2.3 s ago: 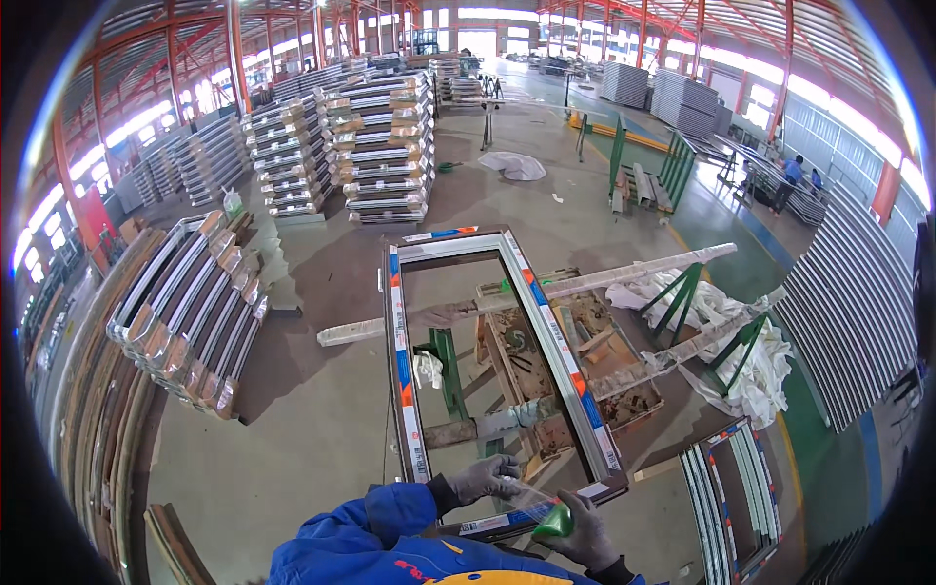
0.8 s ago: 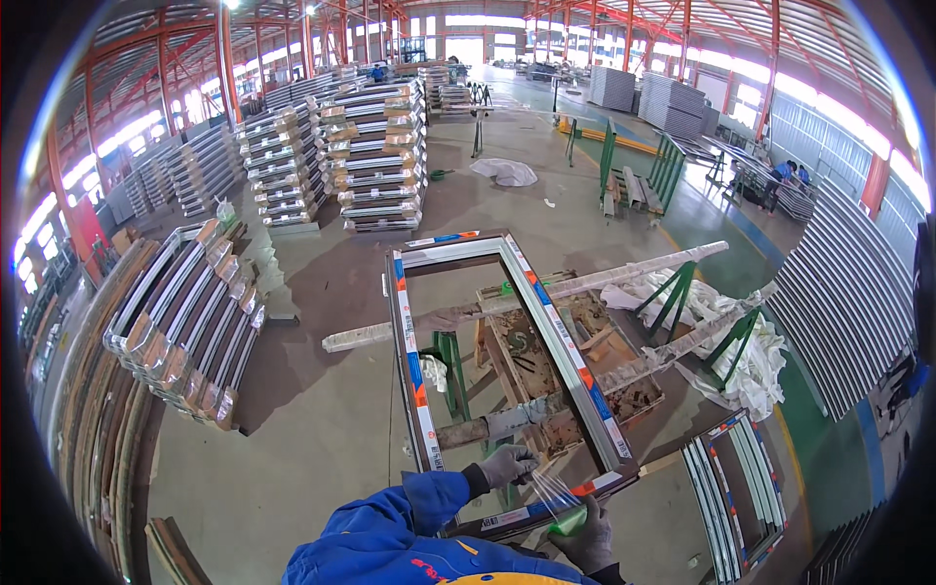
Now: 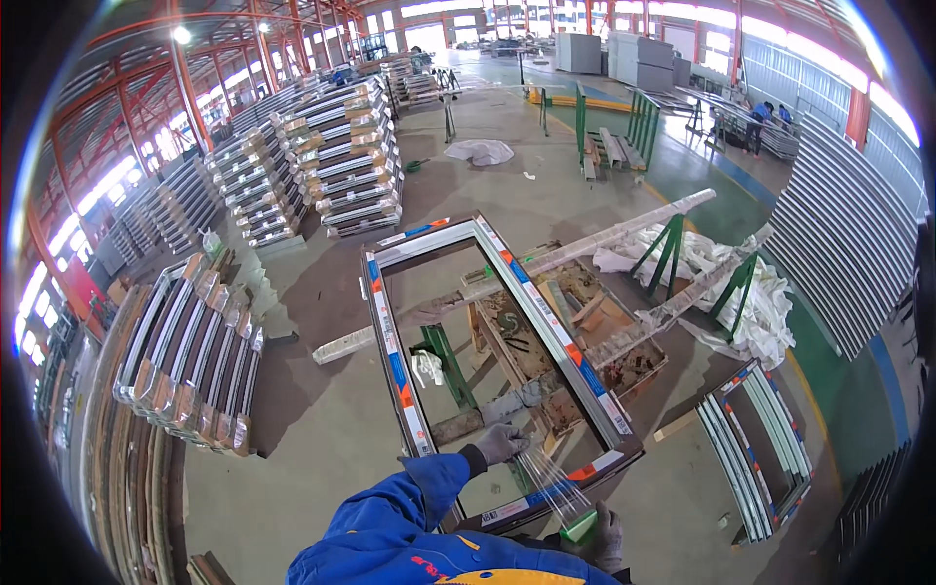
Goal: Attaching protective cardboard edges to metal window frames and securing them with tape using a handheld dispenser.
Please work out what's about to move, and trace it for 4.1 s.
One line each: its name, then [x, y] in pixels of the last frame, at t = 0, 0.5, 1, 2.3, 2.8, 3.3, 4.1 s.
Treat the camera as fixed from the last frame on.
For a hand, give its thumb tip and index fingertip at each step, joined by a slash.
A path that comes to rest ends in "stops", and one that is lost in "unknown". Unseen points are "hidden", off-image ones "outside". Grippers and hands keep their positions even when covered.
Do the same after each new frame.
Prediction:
green roll of clear tape: [581, 526] [584, 513] [561, 519] hidden hidden hidden [535, 474]
left hand: [526, 443]/[523, 447] [521, 419]/[520, 422] [542, 483]/[542, 480] [538, 492]/[542, 492] [541, 495]/[544, 494] [551, 482]/[552, 488] [549, 464]/[553, 467]
right hand: [563, 542]/[601, 504] [573, 527]/[606, 489] [557, 531]/[582, 501] [530, 510]/[532, 504] [553, 513]/[557, 502] [540, 479]/[550, 475] [544, 479]/[554, 478]

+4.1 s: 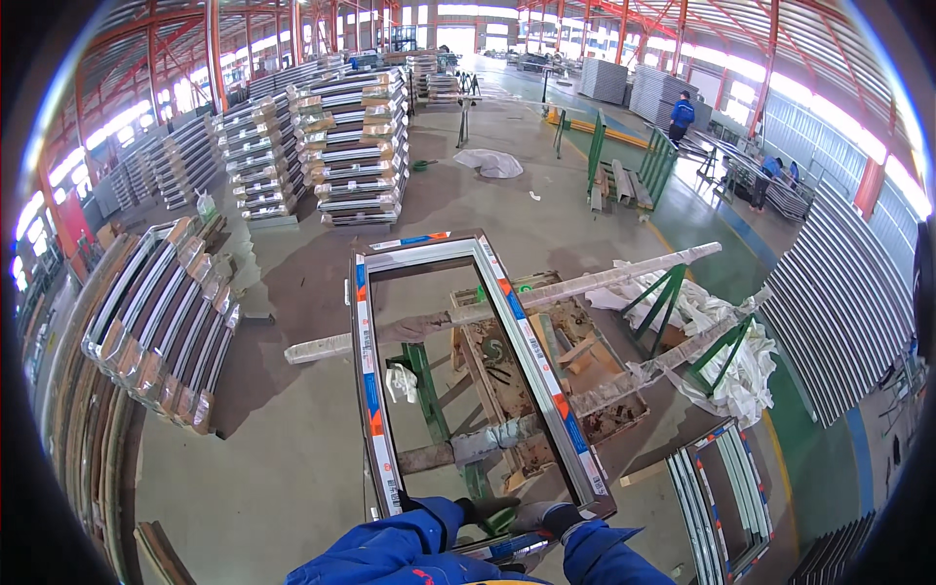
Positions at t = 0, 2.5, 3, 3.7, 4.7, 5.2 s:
green roll of clear tape: [499, 519] [496, 523] [473, 496] [474, 522] [469, 501] [468, 493]
left hand: [515, 511]/[518, 513] [493, 537]/[496, 531] [477, 493]/[482, 496] [479, 503]/[485, 489] [403, 494]/[403, 505] [477, 493]/[472, 495]
right hand: [508, 529]/[518, 527] [505, 539]/[491, 536] [507, 560]/[509, 551] [474, 538]/[520, 507] [462, 530]/[484, 517] [492, 556]/[497, 541]

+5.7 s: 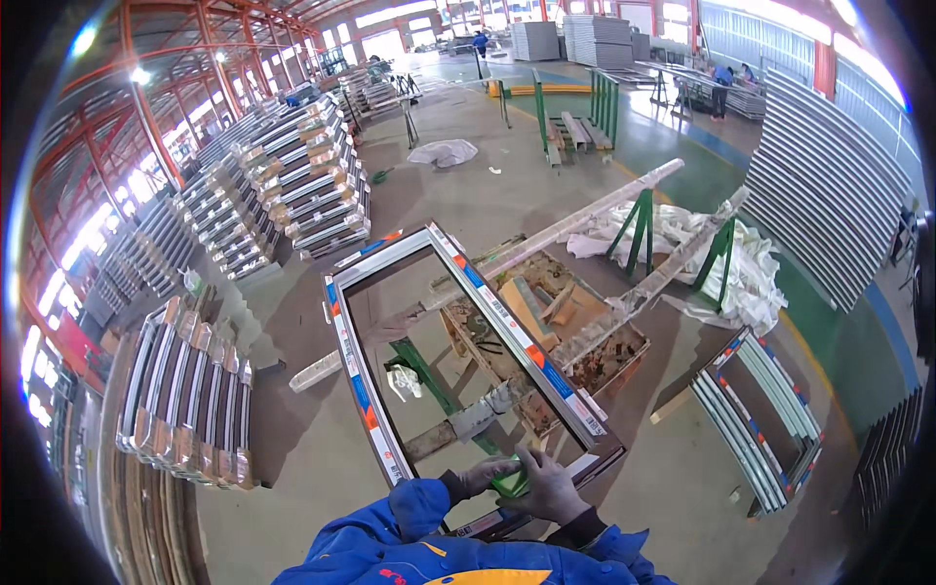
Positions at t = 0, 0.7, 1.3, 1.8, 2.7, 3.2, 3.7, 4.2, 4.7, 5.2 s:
green roll of clear tape: [510, 483] [574, 531] [529, 487] [523, 467] [541, 489] [551, 512] [563, 520] [550, 526] [648, 565] [655, 551]
left hand: [514, 463]/[524, 469] [534, 464]/[534, 471] [528, 503]/[533, 493] [516, 453]/[530, 463] [543, 514]/[544, 477] [539, 534]/[550, 487] [549, 511]/[549, 474] [547, 512]/[553, 470] [546, 506]/[555, 475] [548, 517]/[553, 479]
right hand: [509, 495]/[525, 447] [563, 541]/[588, 506] [526, 513]/[523, 506] [552, 490]/[551, 482] [551, 480]/[550, 475] [556, 504]/[546, 493] [545, 528]/[559, 502] [539, 539]/[533, 513] [650, 571]/[619, 545] [678, 539]/[665, 528]

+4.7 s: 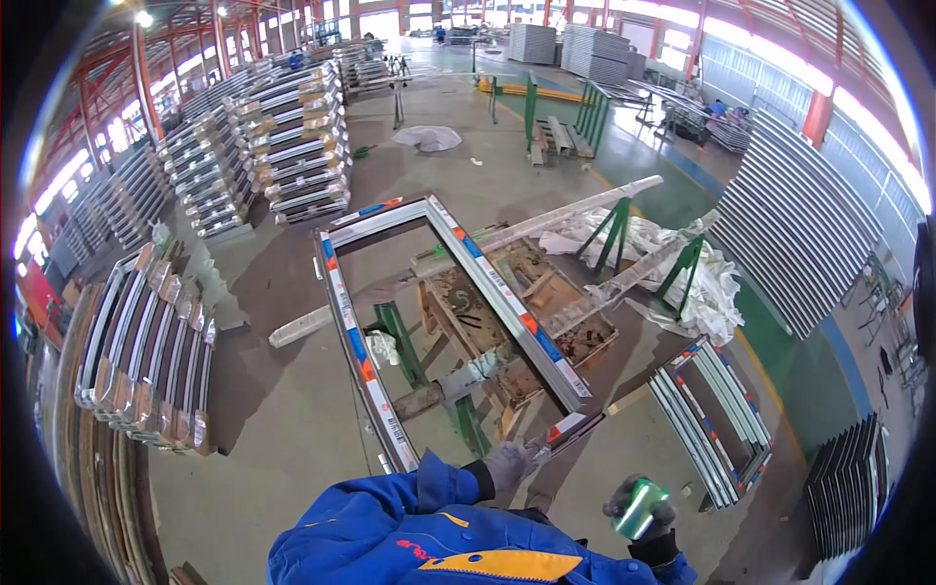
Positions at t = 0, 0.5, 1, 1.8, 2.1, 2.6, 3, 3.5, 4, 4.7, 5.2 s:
green roll of clear tape: [641, 509] [639, 511] [675, 504] [669, 416] [620, 362] [543, 379] [555, 353] stops
folded cardboard sheet with green print: [564, 283] [564, 283] [564, 283] [564, 283] [564, 283] [564, 283] [564, 283] [564, 283] [560, 285] [577, 220] [590, 253]
left hand: [529, 467]/[537, 437] [532, 477]/[538, 438] [546, 457]/[532, 416] [588, 406]/[549, 375] [591, 397]/[544, 377] [577, 394]/[532, 392] [571, 405]/[531, 400] [572, 403]/[533, 402] [572, 404]/[533, 400] [570, 396]/[531, 394] [596, 341]/[563, 333]
right hand: [643, 514]/[610, 493] [654, 500]/[640, 491] [658, 509]/[666, 496] [654, 438]/[666, 416] [612, 382]/[614, 362] [546, 392]/[542, 386] [571, 377]/[562, 374] [568, 304]/[572, 300] [564, 313]/[569, 312] [583, 249]/[578, 244] [599, 274]/[576, 280]

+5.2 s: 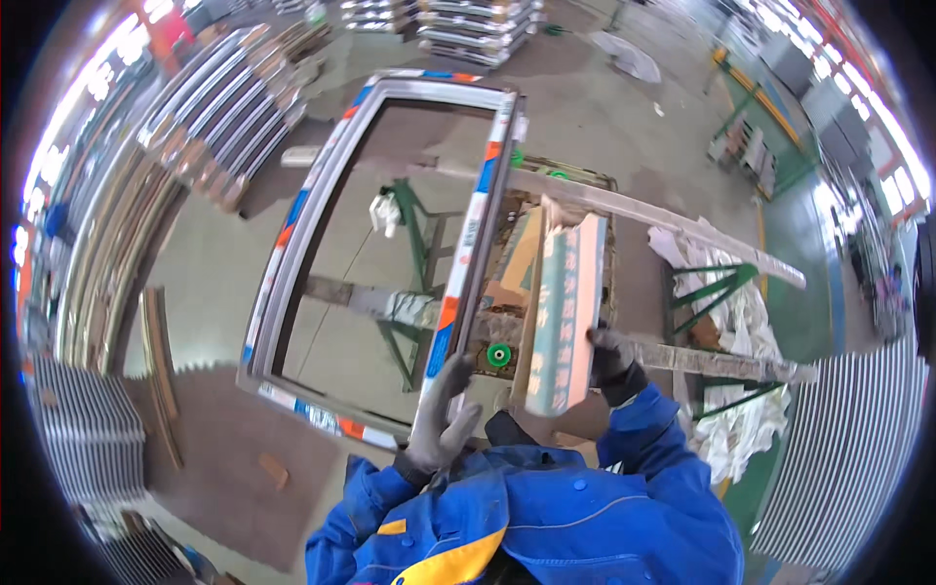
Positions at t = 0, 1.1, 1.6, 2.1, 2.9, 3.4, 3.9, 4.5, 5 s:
folded cardboard sheet with green print: [560, 310] [454, 441] [462, 430] [467, 402] [444, 432] [433, 432] [437, 456] [436, 457] [429, 460]
left hand: [473, 407]/[455, 361] [427, 473]/[422, 454] [424, 475]/[420, 456] [432, 469]/[397, 455] [483, 428]/[463, 404] [482, 426]/[459, 409] [492, 414]/[479, 399] [483, 429]/[479, 411] [488, 430]/[476, 410]
right hand: [591, 334]/[567, 312] [523, 390]/[503, 345] [527, 369]/[511, 351] [525, 350]/[513, 360] [490, 400]/[481, 401] [483, 400]/[472, 396] [486, 411]/[492, 414] [485, 411]/[481, 416] [483, 415]/[483, 418]

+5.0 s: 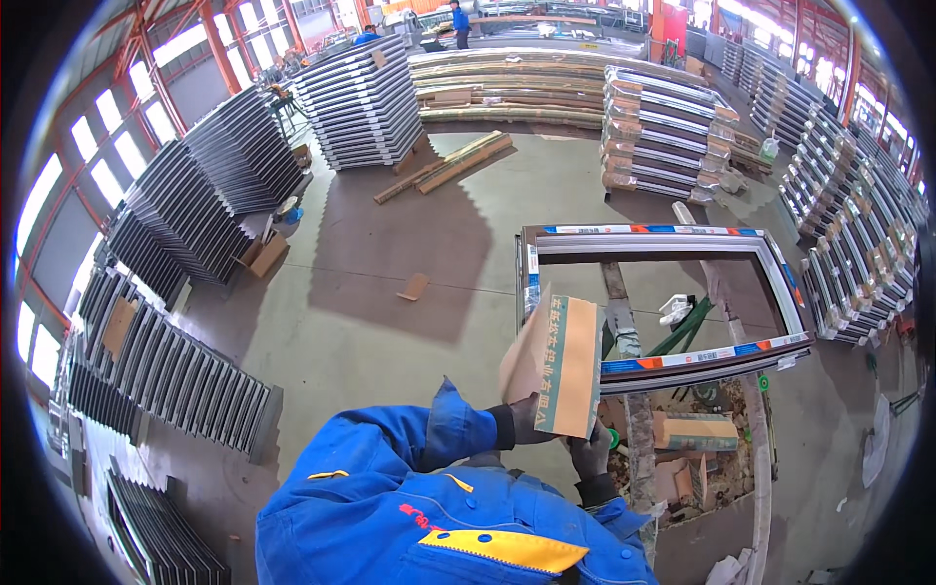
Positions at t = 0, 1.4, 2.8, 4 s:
folded cardboard sheet with green print: [556, 366] [576, 375] [523, 364] [506, 324]
torn cardboard piece with green printed band: hidden hidden [629, 393] [667, 456]
left hand: [562, 430]/[577, 416] [545, 417]/[565, 401] [482, 364]/[482, 364] [465, 341]/[467, 337]
right hand: [578, 419]/[572, 423] [616, 425]/[624, 418] [625, 442]/[624, 436] [683, 501]/[685, 501]

